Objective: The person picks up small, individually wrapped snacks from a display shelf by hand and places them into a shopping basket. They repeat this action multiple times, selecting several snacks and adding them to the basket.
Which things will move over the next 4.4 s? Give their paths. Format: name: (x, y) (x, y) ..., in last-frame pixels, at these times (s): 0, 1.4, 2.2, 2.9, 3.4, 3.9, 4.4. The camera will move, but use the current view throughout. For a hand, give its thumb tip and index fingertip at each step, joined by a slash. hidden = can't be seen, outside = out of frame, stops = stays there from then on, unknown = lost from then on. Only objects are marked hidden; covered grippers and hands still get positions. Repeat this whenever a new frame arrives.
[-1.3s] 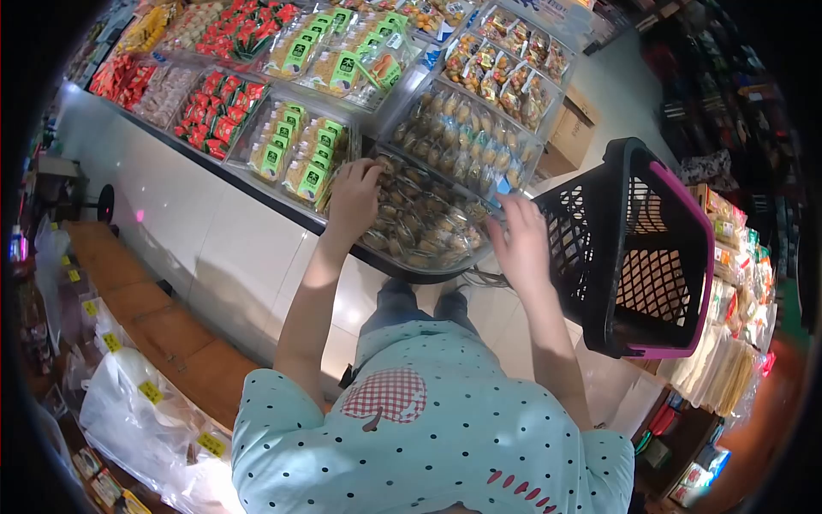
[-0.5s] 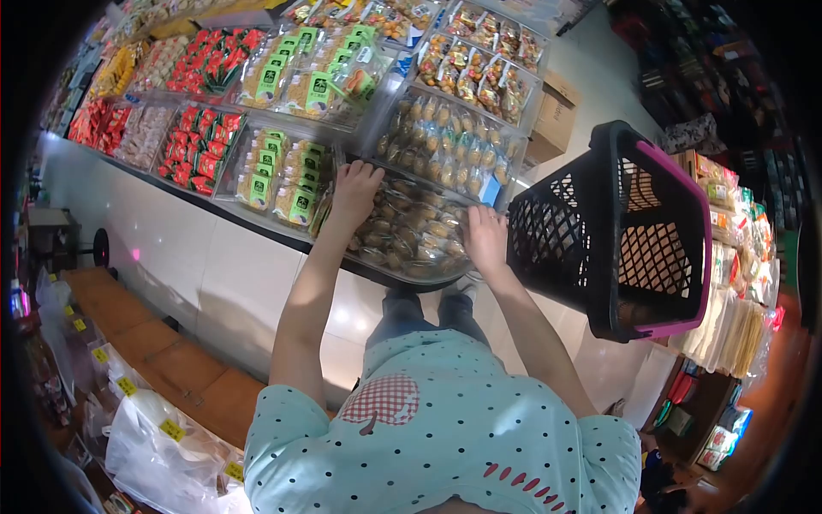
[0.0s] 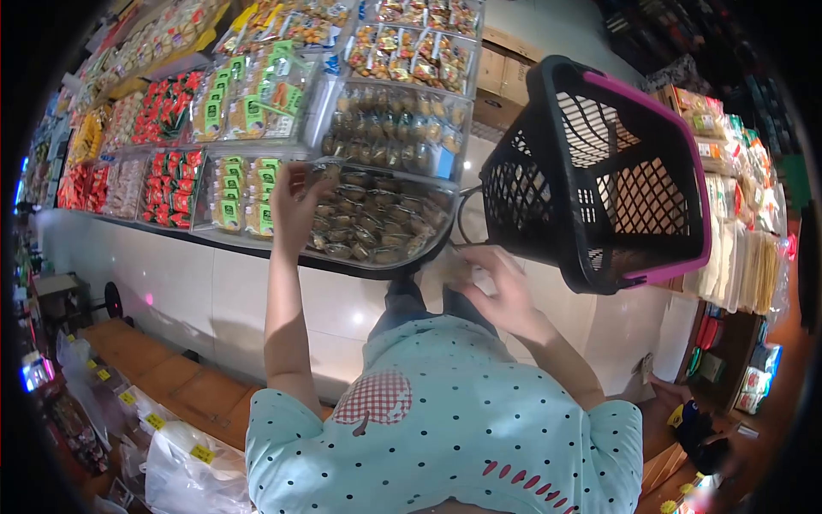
small clear-wrapped snack: (443, 272) hidden (545, 178) hidden hidden hidden hidden
left hand: (328, 181)/(312, 171) (567, 205)/(561, 199) (526, 183)/(519, 176) (581, 163)/(573, 161) (534, 270)/(527, 254) (282, 320)/(279, 314) (278, 285)/(276, 277)
right hand: (460, 284)/(467, 253) (521, 164)/(515, 155) (550, 193)/(549, 170) (569, 177)/(556, 159) (606, 165)/(599, 141) (633, 164)/(630, 152) (573, 208)/(584, 189)

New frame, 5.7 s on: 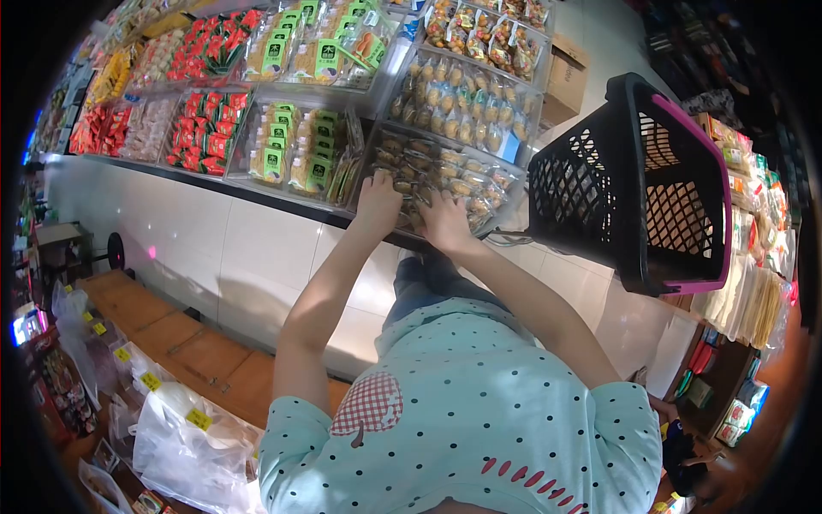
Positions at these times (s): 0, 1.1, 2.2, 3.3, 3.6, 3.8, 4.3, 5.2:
small clear-wrapped snack: hidden (385, 205) (624, 164) (564, 167) (555, 172) hidden hidden hidden
small clear-wrapped snack: hidden (423, 217) (699, 253) (592, 172) (587, 173) (586, 173) hidden hidden
left hand: (391, 212)/(390, 203) (377, 205)/(375, 202) (610, 164)/(603, 166) (585, 171)/(576, 167) (574, 173)/(567, 169) (577, 171)/(571, 168) (651, 165)/(646, 162) (332, 249)/(331, 247)
right hand: (421, 229)/(423, 212) (422, 228)/(429, 222) (713, 257)/(701, 229) (596, 182)/(597, 168) (591, 188)/(595, 165) (588, 187)/(592, 165) (631, 159)/(633, 157) (659, 201)/(657, 181)

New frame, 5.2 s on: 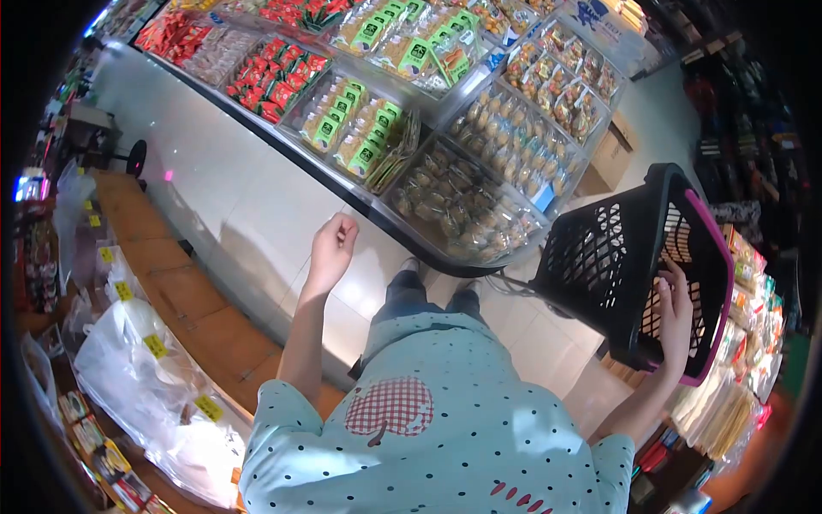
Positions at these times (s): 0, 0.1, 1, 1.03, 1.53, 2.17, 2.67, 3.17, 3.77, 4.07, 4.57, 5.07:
small clear-wrapped snack: hidden hidden hidden hidden (431, 205) (528, 221) (661, 258) hidden hidden hidden hidden hidden
small clear-wrapped snack: hidden hidden hidden hidden (451, 213) (634, 312) (705, 298) hidden hidden hidden hidden hidden
left hand: (358, 228)/(357, 225) (369, 212)/(368, 208) (430, 207)/(433, 201) (430, 207)/(433, 201) (422, 208)/(430, 198) (532, 236)/(532, 211) (656, 263)/(664, 237) (681, 279)/(681, 276) (648, 258)/(646, 253) (609, 266)/(605, 261) (588, 275)/(584, 271) (647, 274)/(644, 267)
right hand: (665, 279)/(668, 263) (659, 278)/(666, 262) (443, 229)/(450, 223) (443, 228)/(449, 222) (452, 222)/(462, 215) (630, 325)/(649, 321) (706, 303)/(709, 299) (646, 324)/(645, 314) (575, 267)/(575, 256) (575, 281)/(571, 270) (575, 283)/(570, 280) (641, 263)/(635, 254)

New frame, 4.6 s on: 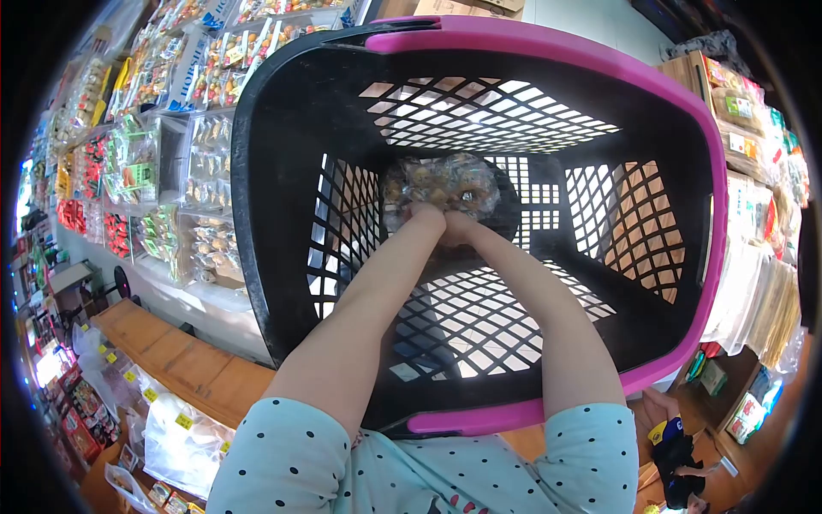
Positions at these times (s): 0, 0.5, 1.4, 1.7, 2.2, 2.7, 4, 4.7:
small clear-wrapped snack: hidden hidden hidden hidden hidden (186, 257) (156, 380) hidden
small clear-wrapped snack: hidden hidden hidden hidden hidden (215, 267) (442, 510) hidden
left hand: (438, 226)/(434, 221) (488, 205)/(485, 193) (181, 340)/(178, 336) (192, 285)/(187, 277) (201, 274)/(198, 263) (201, 275)/(198, 267) (173, 381)/(138, 379) (501, 243)/(502, 231)
right hand: (440, 236)/(437, 233) (469, 191)/(459, 178) (192, 434)/(174, 426) (204, 296)/(202, 289) (225, 278)/(224, 271) (220, 277)/(216, 269) (430, 509)/outside (400, 165)/(393, 141)

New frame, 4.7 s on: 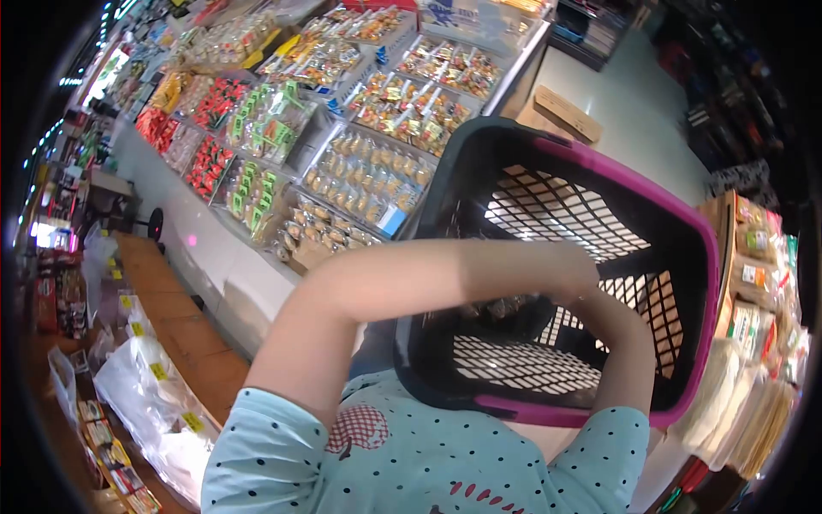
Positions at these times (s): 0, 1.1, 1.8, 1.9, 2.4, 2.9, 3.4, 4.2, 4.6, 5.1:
small clear-wrapped snack: hidden hidden hidden hidden hidden hidden hidden (263, 234) (322, 268) (557, 243)
small clear-wrapped snack: hidden hidden hidden hidden hidden hidden hidden (285, 241) (412, 336) (574, 278)
left hand: (562, 291)/(563, 285) (505, 287)/(504, 274) (520, 212)/(524, 194) (467, 223)/(487, 207) (236, 244)/(236, 235) (268, 254)/(272, 254) (280, 250)/(282, 247) (259, 239)/(262, 229) (316, 269)/(332, 242) (555, 240)/(563, 222)
right hand: (501, 230)/(500, 213) (504, 286)/(505, 270) (573, 221)/(568, 207) (515, 215)/(520, 199) (246, 213)/(255, 201) (280, 240)/(286, 236) (285, 242)/(289, 235) (288, 252)/(295, 246) (419, 374)/(439, 358) (577, 283)/(587, 282)

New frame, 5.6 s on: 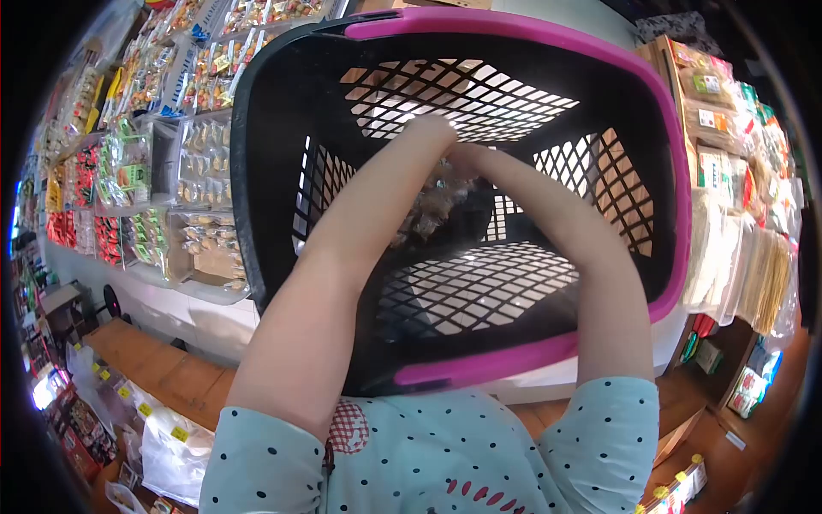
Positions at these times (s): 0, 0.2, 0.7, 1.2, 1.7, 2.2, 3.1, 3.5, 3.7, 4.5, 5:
small clear-wrapped snack: hidden hidden hidden hidden hidden hidden (149, 278) (133, 316) (167, 339) hidden hidden
small clear-wrapped snack: hidden hidden hidden hidden hidden hidden (175, 277) (178, 365) (276, 451) hidden hidden
left hand: (419, 160)/(418, 159) (397, 185)/(399, 180) (417, 176)/(417, 173) (440, 154)/(456, 139) (158, 291)/(155, 287) (181, 263)/(179, 253) (154, 288)/(148, 276) (138, 330)/(132, 310) (169, 350)/(159, 324) (435, 142)/(439, 126) (427, 156)/(419, 146)
right hand: (452, 174)/(450, 168) (441, 185)/(442, 181) (430, 177)/(429, 167) (459, 146)/(457, 126) (155, 385)/(131, 360) (190, 267)/(186, 261) (178, 287)/(182, 279) (180, 376)/(185, 370) (269, 444)/(287, 462) (437, 161)/(425, 138) (438, 172)/(435, 153)

